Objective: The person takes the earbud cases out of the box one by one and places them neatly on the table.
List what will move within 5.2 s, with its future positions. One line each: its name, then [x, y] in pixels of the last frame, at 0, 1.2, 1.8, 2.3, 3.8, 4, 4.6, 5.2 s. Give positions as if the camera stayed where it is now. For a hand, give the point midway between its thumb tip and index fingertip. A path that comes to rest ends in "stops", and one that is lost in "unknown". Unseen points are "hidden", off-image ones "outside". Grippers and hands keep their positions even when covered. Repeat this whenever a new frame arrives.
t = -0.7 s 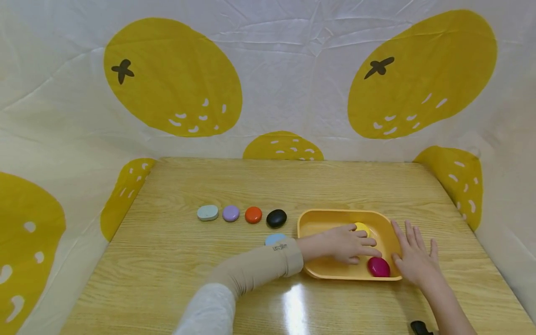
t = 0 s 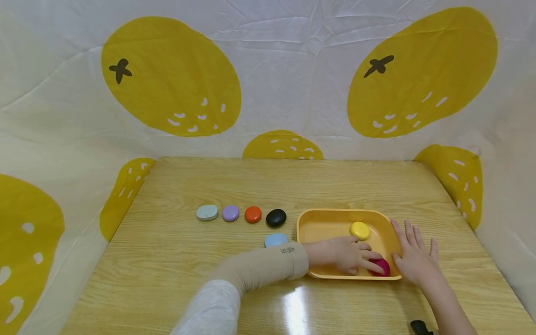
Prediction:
magenta earbud case: [379, 267] [373, 265] [359, 252] [303, 226] [253, 239] stops
left hand: [373, 277] [378, 277] [367, 264] [312, 234] [266, 234] [286, 223] [362, 218] [375, 242]

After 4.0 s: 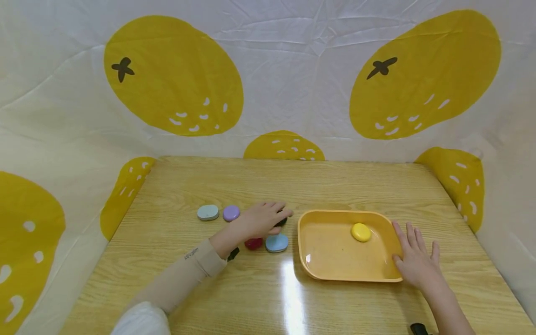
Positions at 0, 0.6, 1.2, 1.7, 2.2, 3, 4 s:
yellow earbud case: [361, 233] [361, 233] hidden hidden hidden hidden [296, 218]
left hand: [287, 224] [364, 220] [377, 244] [373, 245] [371, 245] [372, 245] [302, 222]

